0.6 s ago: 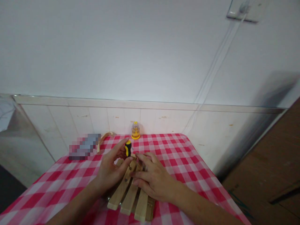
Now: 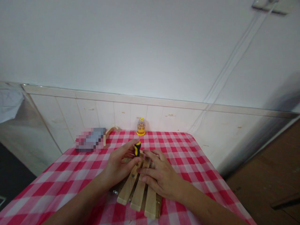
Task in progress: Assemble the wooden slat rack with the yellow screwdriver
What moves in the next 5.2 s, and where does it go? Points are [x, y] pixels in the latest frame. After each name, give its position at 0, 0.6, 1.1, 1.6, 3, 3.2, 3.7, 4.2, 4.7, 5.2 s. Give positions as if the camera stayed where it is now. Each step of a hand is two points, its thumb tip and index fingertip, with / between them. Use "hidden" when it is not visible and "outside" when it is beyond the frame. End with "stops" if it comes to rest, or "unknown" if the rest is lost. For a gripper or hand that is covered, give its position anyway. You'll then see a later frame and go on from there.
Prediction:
yellow and black screwdriver: [137, 149] [139, 151] [139, 151] [137, 154] [135, 161] [135, 160] [130, 152] [135, 150] [137, 149] [132, 149]
left hand: [138, 156]/[138, 140] [138, 158]/[142, 141] [137, 158]/[143, 141] [137, 164]/[138, 142] [135, 169]/[136, 150] [132, 169]/[137, 149] [134, 160]/[131, 140] [138, 157]/[133, 140] [139, 158]/[137, 139] [136, 157]/[130, 136]

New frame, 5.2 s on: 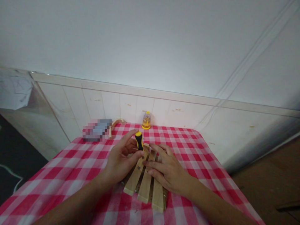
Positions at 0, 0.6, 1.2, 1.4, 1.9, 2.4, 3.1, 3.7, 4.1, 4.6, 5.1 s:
yellow and black screwdriver: [139, 142] [138, 149] [140, 152] [143, 153] [142, 151] [141, 142] [143, 143] [142, 142] [139, 148] [141, 152] [142, 151]
left hand: [143, 150]/[137, 129] [140, 158]/[136, 139] [141, 159]/[138, 143] [141, 162]/[143, 144] [139, 159]/[144, 140] [142, 151]/[138, 132] [144, 151]/[140, 135] [142, 150]/[141, 130] [140, 158]/[140, 138] [141, 160]/[141, 142] [141, 160]/[146, 141]

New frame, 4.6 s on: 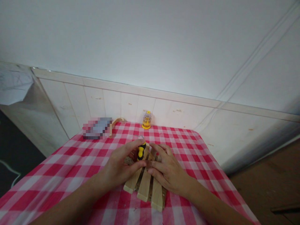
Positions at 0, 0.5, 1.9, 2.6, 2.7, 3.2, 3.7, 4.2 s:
yellow and black screwdriver: [141, 151] [143, 150] [144, 142] [142, 142] [140, 142] [141, 150] [141, 151] [141, 147]
left hand: [141, 160]/[142, 141] [141, 159]/[147, 140] [145, 150]/[144, 132] [142, 150]/[142, 131] [142, 152]/[139, 131] [142, 158]/[142, 138] [142, 160]/[144, 141] [142, 156]/[142, 134]

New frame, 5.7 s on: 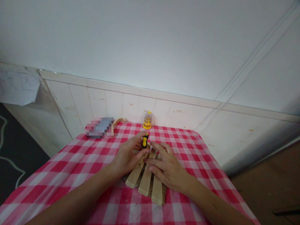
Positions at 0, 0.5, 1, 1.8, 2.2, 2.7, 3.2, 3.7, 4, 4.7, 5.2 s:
yellow and black screwdriver: [145, 142] [144, 140] [141, 147] [143, 148] [144, 148] [140, 139] [143, 141] [145, 141] [145, 142] [139, 146] [142, 148]
left hand: [146, 149]/[147, 132] [144, 149]/[145, 130] [141, 155]/[143, 134] [142, 157]/[145, 138] [140, 156]/[147, 138] [143, 148]/[137, 127] [144, 149]/[143, 130] [144, 149]/[145, 129] [143, 149]/[145, 129] [141, 154]/[140, 132] [143, 158]/[143, 137]

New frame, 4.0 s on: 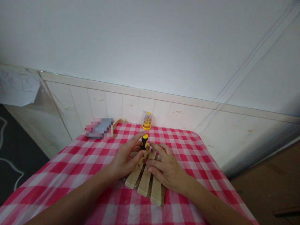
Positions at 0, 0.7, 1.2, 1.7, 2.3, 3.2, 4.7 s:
yellow and black screwdriver: [144, 142] [139, 146] [141, 149] [142, 148] [139, 140] [144, 141] [141, 149]
left hand: [143, 150]/[144, 130] [140, 155]/[139, 132] [143, 158]/[142, 138] [141, 156]/[146, 136] [142, 149]/[138, 130] [144, 149]/[145, 131] [141, 157]/[142, 138]

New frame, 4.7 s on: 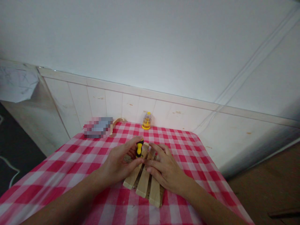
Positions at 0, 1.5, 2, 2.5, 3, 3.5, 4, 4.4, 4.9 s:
yellow and black screwdriver: [140, 149] [142, 151] [141, 140] [142, 141] [145, 143] [141, 142] [140, 147] [142, 150] [140, 146]
left hand: [140, 157]/[142, 138] [138, 159]/[147, 142] [143, 148]/[140, 128] [143, 150]/[142, 130] [142, 151]/[146, 132] [141, 151]/[141, 129] [141, 157]/[143, 135] [141, 158]/[146, 139] [141, 155]/[143, 133]

